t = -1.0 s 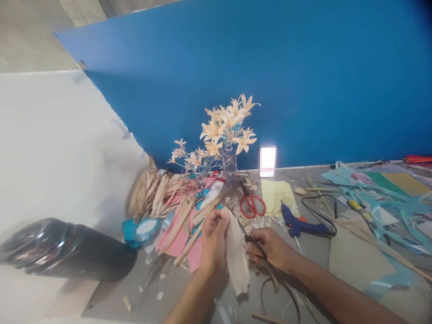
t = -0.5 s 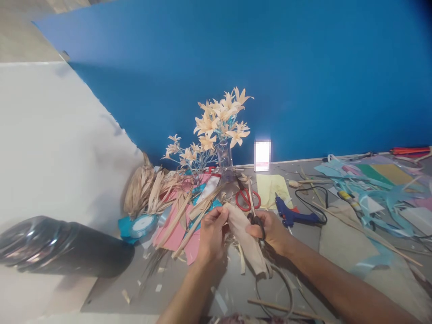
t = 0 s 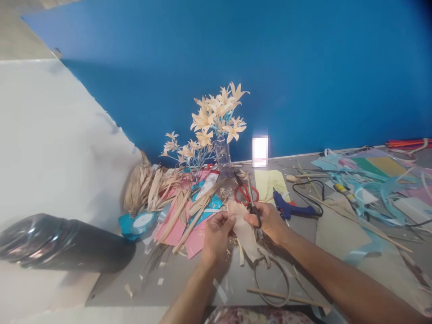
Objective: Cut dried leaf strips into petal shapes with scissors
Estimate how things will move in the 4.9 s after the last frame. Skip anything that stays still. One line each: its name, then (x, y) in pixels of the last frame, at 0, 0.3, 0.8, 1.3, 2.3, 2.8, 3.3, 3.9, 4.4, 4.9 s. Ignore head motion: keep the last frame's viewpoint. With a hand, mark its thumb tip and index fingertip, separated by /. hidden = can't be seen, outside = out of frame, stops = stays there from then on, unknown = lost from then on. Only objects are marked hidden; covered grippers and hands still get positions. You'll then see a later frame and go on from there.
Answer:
wide dried corn husk piece: (243, 230) (242, 227) (216, 216) (210, 222) stops
narrow dried husk petal strip: (251, 193) (248, 196) (258, 196) hidden hidden hidden (245, 201) (316, 241) (343, 242) (257, 199)
thin wooden stick: (370, 229) (370, 229) (370, 229) (370, 229) (370, 229) (370, 229) (372, 212) (343, 151) outside (346, 140)
left hand: (238, 217)/(235, 225) (242, 220)/(241, 228) (226, 221)/(222, 228) unknown
right hand: (244, 219)/(252, 219) (241, 224)/(250, 223) (255, 207)/(258, 208) (246, 210)/(251, 212) (253, 222)/(255, 217) (285, 194)/(283, 198) (346, 190)/(348, 195) (327, 151)/(329, 158) outside/(428, 98) (312, 131)/(299, 137)

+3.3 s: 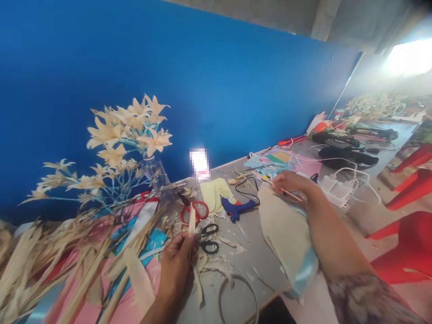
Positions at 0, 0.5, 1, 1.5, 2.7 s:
narrow dried husk petal strip: (192, 223) (258, 232) (277, 223) (201, 215) (186, 227)
thin wooden stick: (283, 190) (252, 149) (291, 112) (239, 132) (208, 185)
left hand: (197, 232)/(196, 240) (274, 249)/(268, 258) (276, 233)/(273, 244) (212, 220)/(217, 230) (188, 229)/(196, 248)
right hand: (267, 180)/(270, 184) (247, 153)/(249, 158) (283, 105)/(279, 112) (227, 136)/(220, 143) (212, 190)/(205, 192)

